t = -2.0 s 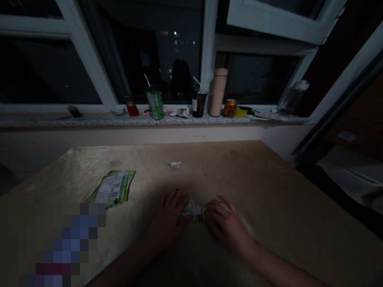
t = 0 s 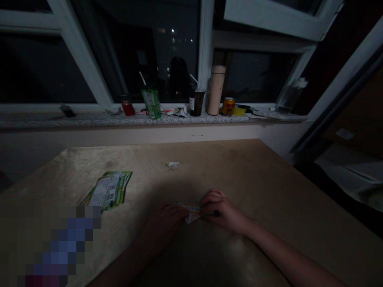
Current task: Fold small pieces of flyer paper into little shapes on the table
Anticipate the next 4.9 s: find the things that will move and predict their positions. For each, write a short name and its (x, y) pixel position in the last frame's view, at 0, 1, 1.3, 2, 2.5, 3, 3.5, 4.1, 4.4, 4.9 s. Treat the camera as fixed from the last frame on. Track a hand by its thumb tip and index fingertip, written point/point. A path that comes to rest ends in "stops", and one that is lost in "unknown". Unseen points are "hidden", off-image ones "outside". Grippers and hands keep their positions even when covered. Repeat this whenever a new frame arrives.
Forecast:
left hand: (180, 218)/(191, 216) (201, 277)/(203, 221) (199, 276)/(202, 220) (199, 266)/(204, 218) (201, 267)/(204, 217) (203, 268)/(205, 219) (202, 268)/(204, 219) (204, 268)/(204, 219) (204, 268)/(204, 219) (197, 256)/(206, 220)
right hand: (202, 219)/(199, 216) (201, 216)/(205, 213) (199, 214)/(205, 211) (199, 212)/(205, 212) (202, 214)/(203, 184) (202, 214)/(203, 184) (203, 215)/(202, 185) (203, 214)/(202, 186) (202, 214)/(202, 186) (202, 208)/(201, 187)

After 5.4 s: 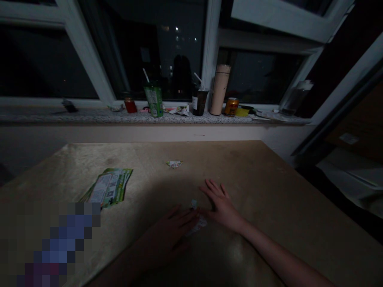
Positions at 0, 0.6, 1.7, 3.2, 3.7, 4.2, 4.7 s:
folded piece of flyer paper: (196, 218) (192, 215) (190, 213) stops
left hand: (190, 244)/(205, 220) (186, 231)/(196, 221) (188, 227)/(191, 220) (184, 227)/(189, 214) (185, 229)/(190, 213) (185, 228)/(190, 212) (186, 229)/(187, 202)
right hand: (201, 210)/(200, 189) (199, 224)/(191, 211) (190, 229)/(187, 227) (190, 226)/(189, 219) (191, 226)/(189, 220) (189, 228)/(189, 222) (192, 228)/(189, 219)

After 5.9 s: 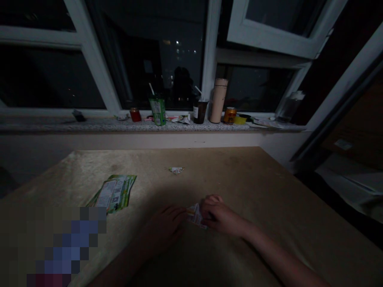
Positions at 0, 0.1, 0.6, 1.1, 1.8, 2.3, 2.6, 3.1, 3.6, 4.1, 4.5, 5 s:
folded piece of flyer paper: (196, 216) (195, 217) (196, 215) (194, 213) (195, 212) (194, 213) (192, 211) (192, 211) (189, 213) stops
left hand: (183, 229)/(189, 217) (182, 225)/(188, 219) (181, 225)/(194, 223) (184, 224)/(193, 219) (191, 217)/(195, 215) (191, 214)/(194, 214) (189, 214)/(192, 213) (187, 215)/(192, 212) (205, 267)/(196, 228) (204, 267)/(194, 228) (203, 263)/(194, 228) (200, 260)/(194, 225)
right hand: (203, 223)/(205, 220) (203, 222)/(205, 220) (203, 218)/(200, 219) (202, 220)/(200, 222) (202, 213)/(199, 216) (200, 216)/(196, 216) (197, 220)/(191, 216) (198, 227)/(189, 221) (197, 225)/(189, 221) (197, 228)/(188, 221) (197, 228)/(188, 221) (199, 233)/(189, 219)

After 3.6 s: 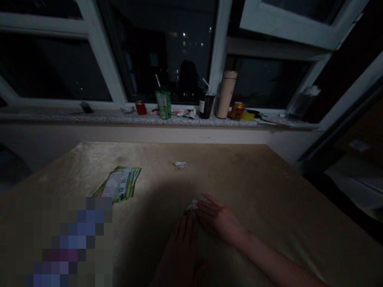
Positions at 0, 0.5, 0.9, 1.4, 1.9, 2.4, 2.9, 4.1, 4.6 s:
left hand: (206, 260)/(199, 222) (206, 259)/(197, 222) (204, 256)/(196, 221) (202, 252)/(196, 219) (201, 254)/(195, 215) (203, 257)/(198, 215) (204, 260)/(199, 216) (207, 262)/(204, 215) (207, 262)/(203, 215)
right hand: (200, 219)/(192, 214) (200, 221)/(191, 215) (200, 222)/(191, 214) (201, 226)/(192, 213) (200, 225)/(191, 214) (203, 220)/(194, 215) (206, 219)/(197, 215) (209, 218)/(205, 218) (213, 220)/(208, 218)

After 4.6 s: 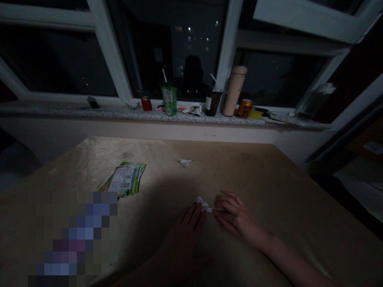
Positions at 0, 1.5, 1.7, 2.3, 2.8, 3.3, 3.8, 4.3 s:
left hand: (212, 260)/(208, 213) (208, 253)/(209, 212) (205, 227)/(206, 206) (196, 208)/(199, 197) (192, 212)/(204, 210) (197, 229)/(206, 214) (202, 251)/(210, 214) (201, 242)/(209, 213)
right hand: (218, 218)/(213, 216) (215, 221)/(205, 215) (214, 222)/(205, 215) (215, 219)/(206, 212) (218, 212)/(212, 204) (219, 211)/(214, 206) (219, 211)/(213, 206) (215, 214)/(214, 214)

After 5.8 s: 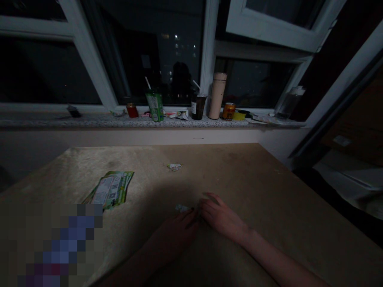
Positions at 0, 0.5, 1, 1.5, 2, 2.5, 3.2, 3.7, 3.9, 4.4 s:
folded piece of flyer paper: (184, 209) (182, 208) (183, 208) (183, 209) (183, 209) (183, 208) (183, 208) (184, 209) (183, 209) (195, 218)
left hand: (192, 230)/(202, 222) (196, 236)/(204, 216) (195, 238)/(203, 218) (197, 241)/(204, 217) (199, 254)/(204, 218) (198, 253)/(204, 216) (198, 253)/(204, 217) (196, 248)/(202, 218) (195, 247)/(202, 218) (187, 234)/(201, 225)
right hand: (203, 215)/(200, 217) (203, 208)/(200, 210) (204, 211)/(207, 210) (203, 212)/(206, 210) (202, 215)/(205, 209) (202, 215)/(206, 210) (201, 216)/(205, 212) (200, 217)/(204, 212) (200, 217)/(204, 211) (199, 208)/(202, 203)

